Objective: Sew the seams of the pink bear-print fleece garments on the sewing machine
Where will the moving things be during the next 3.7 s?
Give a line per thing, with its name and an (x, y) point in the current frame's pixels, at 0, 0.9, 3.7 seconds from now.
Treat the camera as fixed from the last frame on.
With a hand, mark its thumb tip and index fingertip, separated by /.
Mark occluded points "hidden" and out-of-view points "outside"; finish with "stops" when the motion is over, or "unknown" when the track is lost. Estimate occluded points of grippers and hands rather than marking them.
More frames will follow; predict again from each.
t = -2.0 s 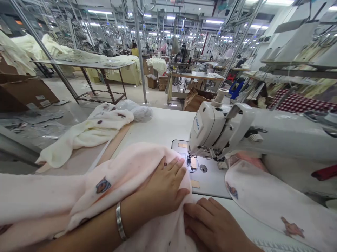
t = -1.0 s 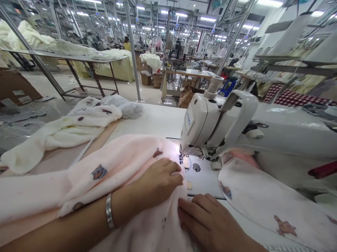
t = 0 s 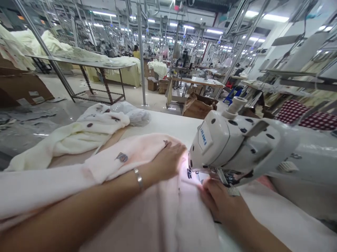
pink bear-print fleece garment: (137, 185) (127, 179) (118, 189)
left hand: (181, 156)/(186, 156) (176, 214)/(179, 217) (165, 206)/(161, 202)
right hand: (203, 186)/(203, 191) (191, 216)/(187, 215) (191, 233)/(185, 211)

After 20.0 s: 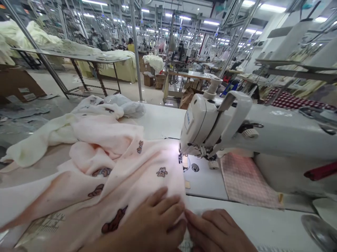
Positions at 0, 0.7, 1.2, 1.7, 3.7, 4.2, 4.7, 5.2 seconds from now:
pink bear-print fleece garment: (118, 178) (115, 153) (96, 197) outside (90, 198) (101, 188) (95, 195) (104, 188)
left hand: (188, 243)/(185, 225) (178, 153)/(174, 158) (172, 216)/(176, 217) unknown

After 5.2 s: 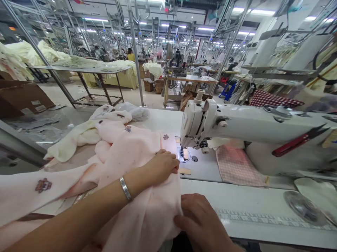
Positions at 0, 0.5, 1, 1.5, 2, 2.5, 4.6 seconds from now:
pink bear-print fleece garment: (126, 172) (125, 173) (128, 163) (130, 157) (129, 151) (118, 160) (131, 149)
left hand: (176, 168)/(175, 172) (176, 180)/(180, 175) (181, 167)/(183, 158) (179, 157)/(180, 156) (175, 147)/(175, 141) unknown
right hand: (186, 218)/(178, 221) (187, 210)/(178, 212) (189, 184)/(180, 186) (185, 179)/(179, 177) (181, 166)/(175, 161) (133, 154)/(133, 145) (197, 153)/(196, 154)

